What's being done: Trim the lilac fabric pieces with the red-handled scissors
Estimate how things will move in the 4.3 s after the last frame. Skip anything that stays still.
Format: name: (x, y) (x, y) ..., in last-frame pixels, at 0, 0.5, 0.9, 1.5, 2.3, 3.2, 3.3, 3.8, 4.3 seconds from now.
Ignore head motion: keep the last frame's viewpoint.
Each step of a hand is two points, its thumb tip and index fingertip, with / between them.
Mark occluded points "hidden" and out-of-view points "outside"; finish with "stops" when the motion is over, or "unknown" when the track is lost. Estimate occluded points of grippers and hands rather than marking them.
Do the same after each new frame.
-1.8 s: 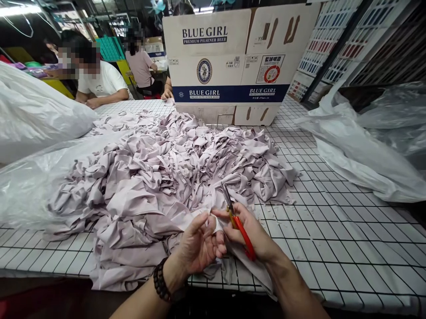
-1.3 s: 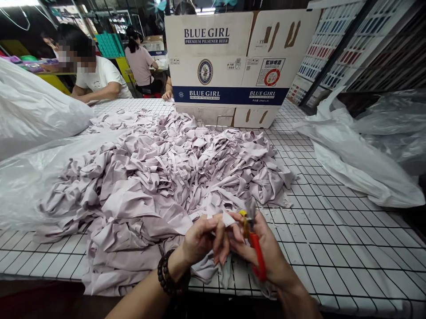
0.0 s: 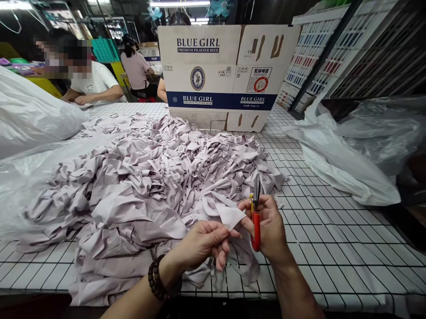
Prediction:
red and yellow handled scissors: (256, 211) (242, 225) (235, 226) (246, 245) (246, 246) (247, 248) (246, 248) (259, 247) (261, 249)
lilac fabric piece: (230, 225) (223, 228) (219, 233) (228, 233) (228, 233) (228, 233) (228, 233) (231, 237) (220, 230)
left hand: (228, 228)/(235, 238) (221, 223)/(227, 236) (213, 221)/(219, 237) (219, 227)/(221, 249) (222, 228)/(220, 248) (222, 230)/(225, 247) (222, 230)/(225, 247) (220, 227)/(222, 244) (190, 203)/(188, 217)
right hand: (235, 216)/(252, 204) (219, 224)/(238, 213) (216, 230)/(230, 221) (241, 250)/(256, 245) (242, 248)/(260, 250) (242, 248)/(261, 253) (242, 249)/(262, 253) (244, 244)/(269, 250) (244, 245)/(251, 240)

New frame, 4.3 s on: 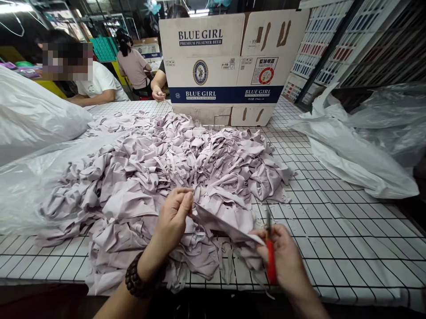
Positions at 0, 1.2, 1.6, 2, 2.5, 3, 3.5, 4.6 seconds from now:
red and yellow handled scissors: (270, 243) hidden hidden (245, 209) (212, 198) (221, 197) (214, 233) (200, 195)
lilac fabric piece: hidden hidden hidden (177, 223) (188, 204) (192, 217) (192, 223) (170, 205)
left hand: (197, 198)/(195, 212) (158, 99)/(159, 105) (185, 174)/(192, 169) (168, 224)/(168, 226) (185, 190)/(188, 193) (190, 211)/(199, 224) (190, 205)/(200, 213) (161, 193)/(173, 207)

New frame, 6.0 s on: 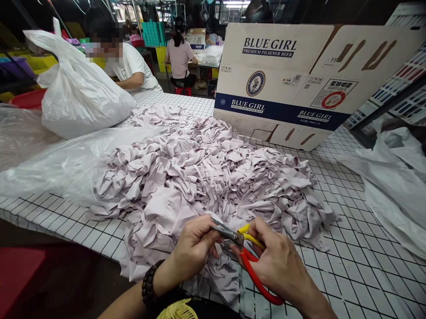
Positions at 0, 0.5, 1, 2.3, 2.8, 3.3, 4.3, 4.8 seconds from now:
red and yellow handled scissors: (244, 245) (256, 246) (277, 226) (302, 224) (292, 226) (265, 239) (258, 252) (259, 254)
lilac fabric piece: (221, 241) (228, 237) (223, 230) (227, 228) (229, 244) (240, 244) (235, 244) (239, 242)
left hand: (220, 229)/(221, 247) (225, 227)/(229, 239) (201, 225)/(209, 222) (187, 221)/(187, 222) (214, 264)/(199, 276) (255, 240)/(254, 249) (233, 232)/(233, 251) (236, 235)/(233, 254)
right hand: (235, 246)/(255, 243) (239, 245)/(259, 242) (252, 225)/(256, 229) (278, 222)/(281, 230) (283, 224)/(298, 227) (242, 234)/(251, 227) (247, 251)/(267, 250) (248, 251)/(268, 253)

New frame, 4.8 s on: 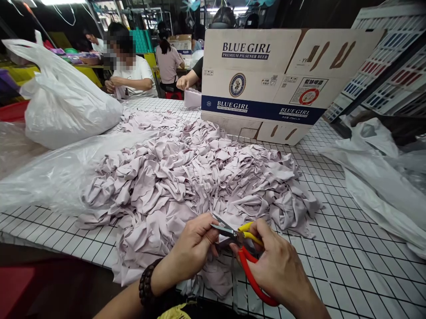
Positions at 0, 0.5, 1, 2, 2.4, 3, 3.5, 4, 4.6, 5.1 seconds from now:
red and yellow handled scissors: (244, 244) (243, 246) (245, 247) hidden hidden hidden hidden hidden (301, 186) (329, 185)
lilac fabric piece: (223, 234) (222, 233) (224, 234) (242, 246) (81, 194) hidden hidden hidden hidden hidden
lilac fabric piece: hidden hidden hidden hidden hidden hidden (173, 154) (219, 184) (242, 193) (256, 194)
left hand: (220, 227)/(218, 246) (222, 228)/(219, 245) (225, 231)/(224, 247) (241, 271)/(244, 269) (88, 184)/(94, 181) unknown

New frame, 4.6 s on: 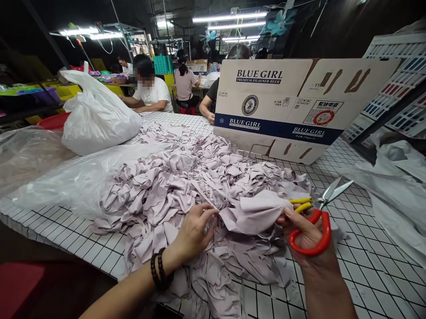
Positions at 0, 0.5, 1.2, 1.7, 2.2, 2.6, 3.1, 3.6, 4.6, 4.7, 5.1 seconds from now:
red and yellow handled scissors: (318, 211) (350, 213) (262, 257) (268, 245) (280, 281) (268, 277) (268, 273) (265, 274) (266, 277) (266, 277) (277, 277)
lilac fabric piece: (254, 213) (269, 215) (240, 256) (241, 240) (247, 247) (243, 245) (241, 249) (240, 248) (243, 248) stops
left hand: (214, 227)/(221, 213) (225, 225)/(221, 232) (247, 254)/(255, 271) (244, 248)/(244, 261) (248, 244)/(248, 264) (249, 250)/(244, 273) (250, 253)/(247, 269) (249, 254)/(243, 266) (248, 254)/(243, 267) (248, 255)/(243, 268) (251, 253)/(250, 271)
right hand: (283, 206)/(288, 204) (307, 206)/(318, 203) (247, 258)/(252, 242) (246, 241)/(256, 238) (267, 280)/(287, 278) (261, 278)/(282, 280) (263, 275)/(280, 276) (261, 275)/(279, 278) (263, 277)/(286, 286) (262, 277)/(287, 287) (269, 262)/(261, 273)

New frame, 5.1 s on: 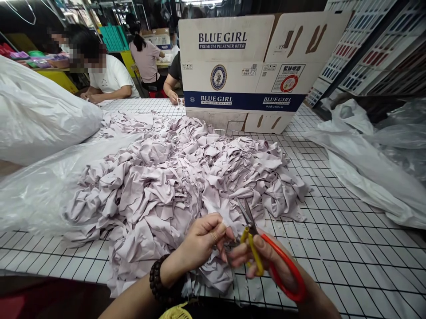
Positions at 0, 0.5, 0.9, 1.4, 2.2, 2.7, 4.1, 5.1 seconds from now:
red and yellow handled scissors: (256, 241) (274, 227) (284, 222) (249, 214) (243, 222) (246, 228) (260, 217) (263, 242)
lilac fabric piece: (225, 225) (237, 217) (234, 215) (224, 224) (227, 223) (228, 223) (235, 219) (235, 221)
left hand: (231, 227)/(233, 242) (209, 217)/(210, 212) (205, 207)/(203, 214) (229, 233)/(227, 235) (228, 226)/(222, 233) (227, 228)/(220, 224) (239, 228)/(239, 244) (236, 226)/(237, 241)
right hand: (248, 230)/(243, 241) (252, 227)/(258, 224) (271, 225)/(287, 226) (228, 211)/(232, 211) (227, 225)/(239, 217) (230, 225)/(240, 224) (233, 215)/(244, 207) (257, 245)/(272, 241)

